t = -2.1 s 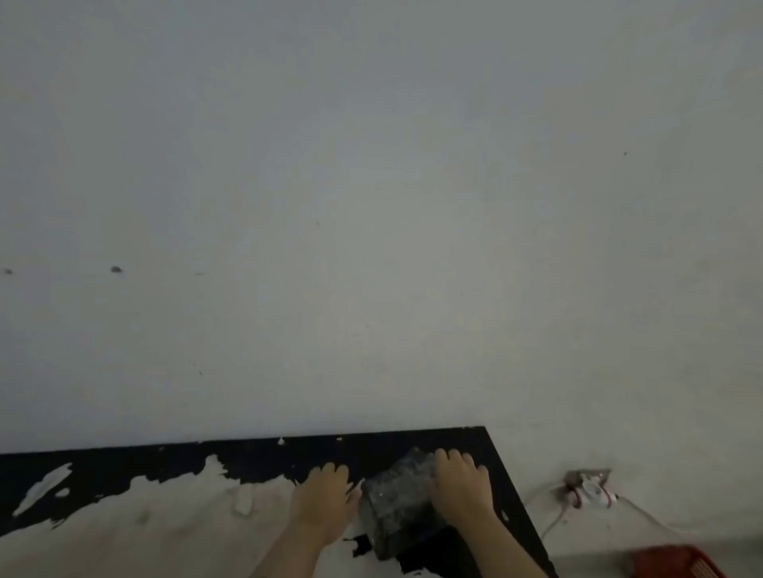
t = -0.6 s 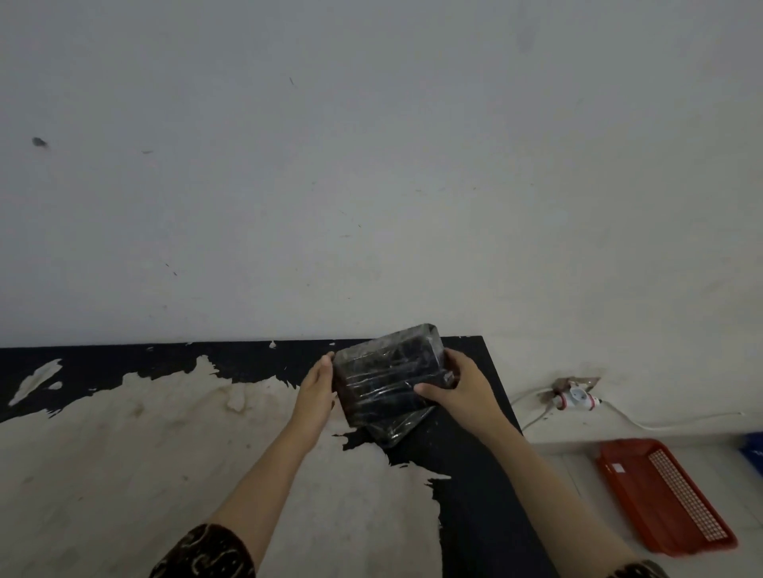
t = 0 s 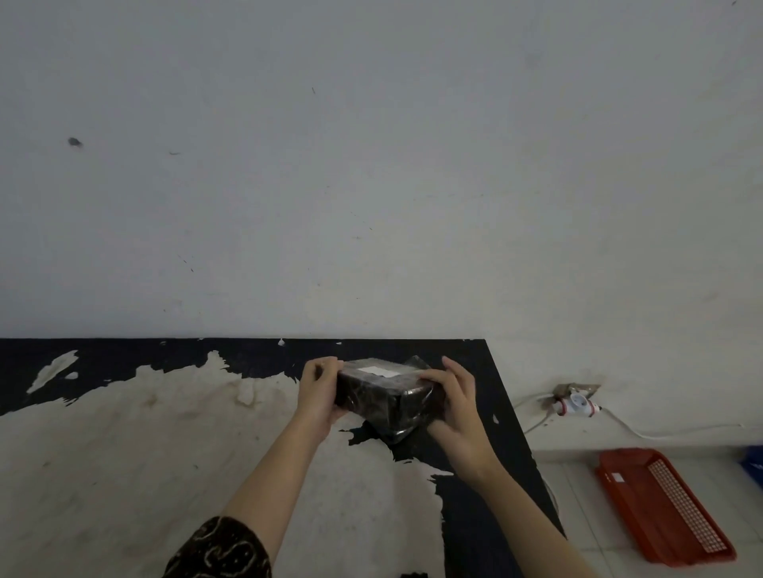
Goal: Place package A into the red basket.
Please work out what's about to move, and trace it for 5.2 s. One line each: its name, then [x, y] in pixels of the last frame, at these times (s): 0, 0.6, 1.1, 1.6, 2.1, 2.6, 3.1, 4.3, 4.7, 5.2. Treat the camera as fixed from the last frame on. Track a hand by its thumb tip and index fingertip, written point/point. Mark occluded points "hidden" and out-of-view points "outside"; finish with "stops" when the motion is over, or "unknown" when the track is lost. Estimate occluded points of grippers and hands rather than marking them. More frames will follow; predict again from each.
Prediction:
black plastic-wrapped package labeled A: [384, 390] [385, 400] [376, 428] [384, 416] [350, 451] outside hidden hidden outside outside
left hand: [342, 362]/[340, 361] [345, 352]/[338, 353] [383, 352]/[387, 363] [333, 384]/[331, 384] [288, 440]/[281, 412] outside unknown
right hand: [423, 417]/[415, 379] [414, 413]/[421, 416] [416, 359]/[404, 381] [456, 394]/[437, 417] [412, 409]/[405, 407] outside unknown

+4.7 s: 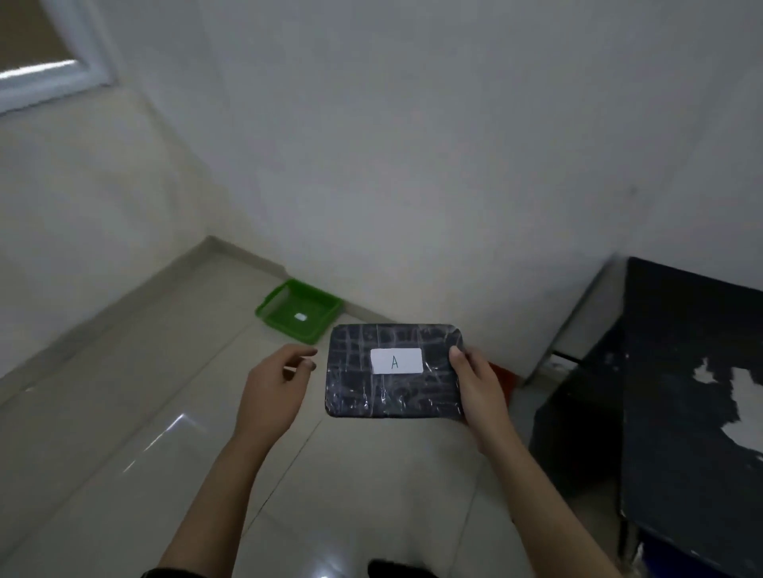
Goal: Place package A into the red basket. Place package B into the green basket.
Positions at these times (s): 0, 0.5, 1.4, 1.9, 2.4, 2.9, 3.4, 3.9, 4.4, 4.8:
black plastic-wrapped package labeled A: [395, 371] [460, 311] [456, 387] [452, 386] [452, 375] [450, 371] [451, 370] [450, 368] [455, 319] hidden
left hand: [305, 367]/[316, 358] [401, 299]/[411, 293] [427, 366]/[426, 358] [429, 367]/[431, 354] [429, 367]/[431, 355] [426, 367]/[430, 355] [426, 366]/[428, 355] [425, 371]/[423, 359] [434, 331]/[438, 333] [537, 318]/[556, 318]
right hand: [451, 352]/[441, 355] [501, 306]/[512, 286] [479, 388]/[485, 377] [471, 387]/[477, 380] [453, 383]/[468, 371] [447, 384]/[450, 369] [459, 389]/[460, 374] [460, 384]/[461, 377] [472, 338]/[466, 338] [593, 353]/[596, 339]

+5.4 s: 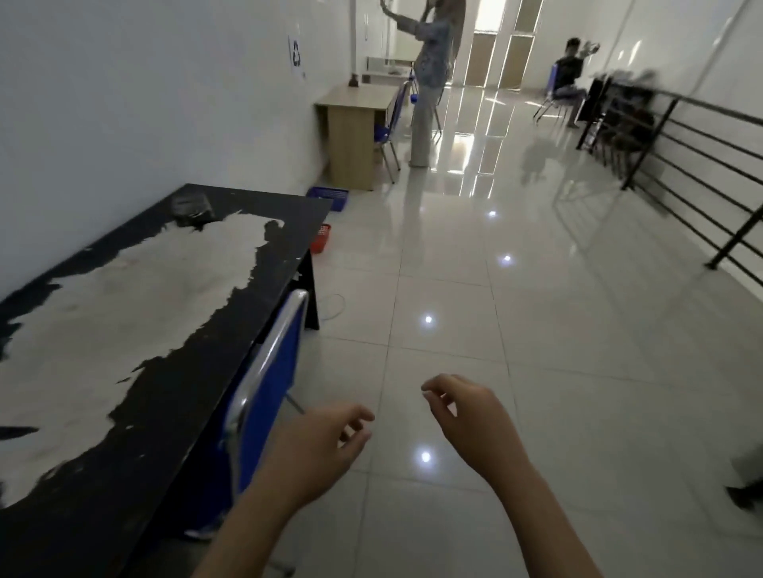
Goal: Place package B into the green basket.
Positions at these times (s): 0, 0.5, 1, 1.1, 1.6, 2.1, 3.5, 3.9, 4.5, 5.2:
black plastic-wrapped package labeled B: [192, 209] [192, 209] [192, 209] [192, 209] [192, 209] [192, 214] [195, 193] [194, 185] [216, 186] [220, 189]
left hand: [371, 428]/[378, 414] [344, 250]/[346, 248] [257, 211]/[255, 208] [245, 215]/[241, 212] [199, 204]/[185, 206] [212, 210]/[169, 213] [172, 193]/[165, 196] [183, 178]/[167, 190] [201, 167]/[196, 163] [207, 177]/[193, 176]
right hand: [428, 395]/[425, 398] [390, 255]/[391, 261] [294, 195]/[294, 199] [277, 198]/[278, 201] [209, 190]/[208, 191] [193, 200]/[191, 198] [206, 170]/[199, 168] [208, 173]/[200, 168] [199, 163]/[198, 173] [207, 165]/[209, 176]

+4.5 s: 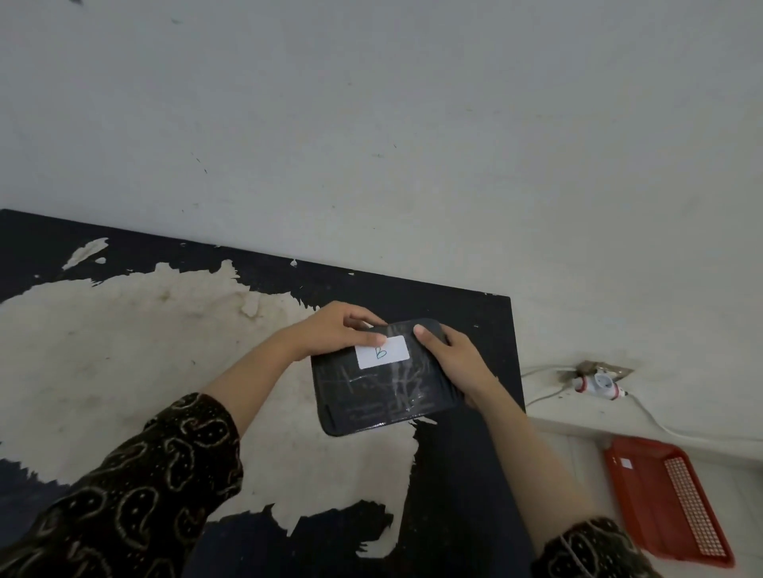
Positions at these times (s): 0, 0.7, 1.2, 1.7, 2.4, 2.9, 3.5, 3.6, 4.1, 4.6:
black plastic-wrapped package labeled B: [384, 377] [333, 401] outside hidden hidden hidden outside outside outside outside
left hand: [388, 337]/[393, 324] [287, 376]/[267, 350] outside unknown
right hand: [415, 325]/[410, 330] [386, 348]/[374, 361] [141, 489]/[127, 549] outside unknown

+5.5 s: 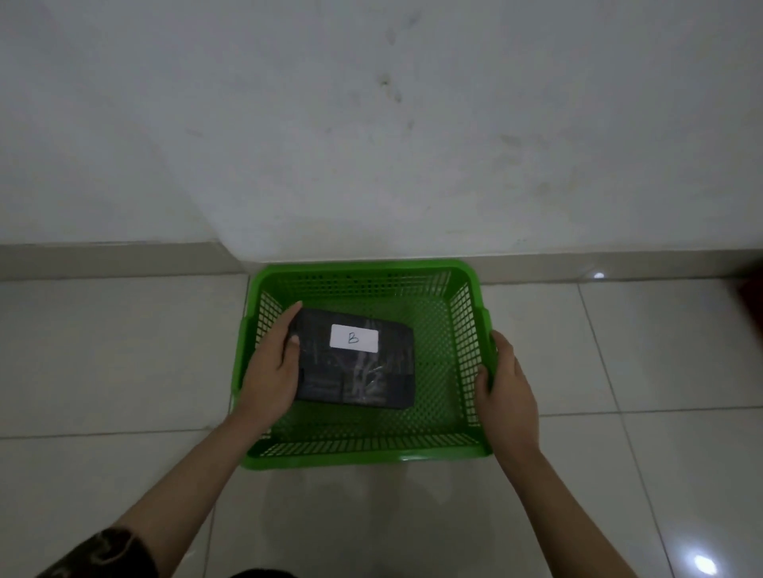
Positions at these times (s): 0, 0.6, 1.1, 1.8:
black plastic-wrapped package labeled B: [353, 359] [408, 348] [406, 347] [405, 323]
left hand: [295, 334]/[300, 302] [358, 328]/[345, 295] [246, 393]/[228, 352] [252, 398]/[232, 353]
right hand: [484, 371]/[494, 331] [485, 368]/[493, 330] [419, 401]/[377, 359] [418, 357]/[371, 333]

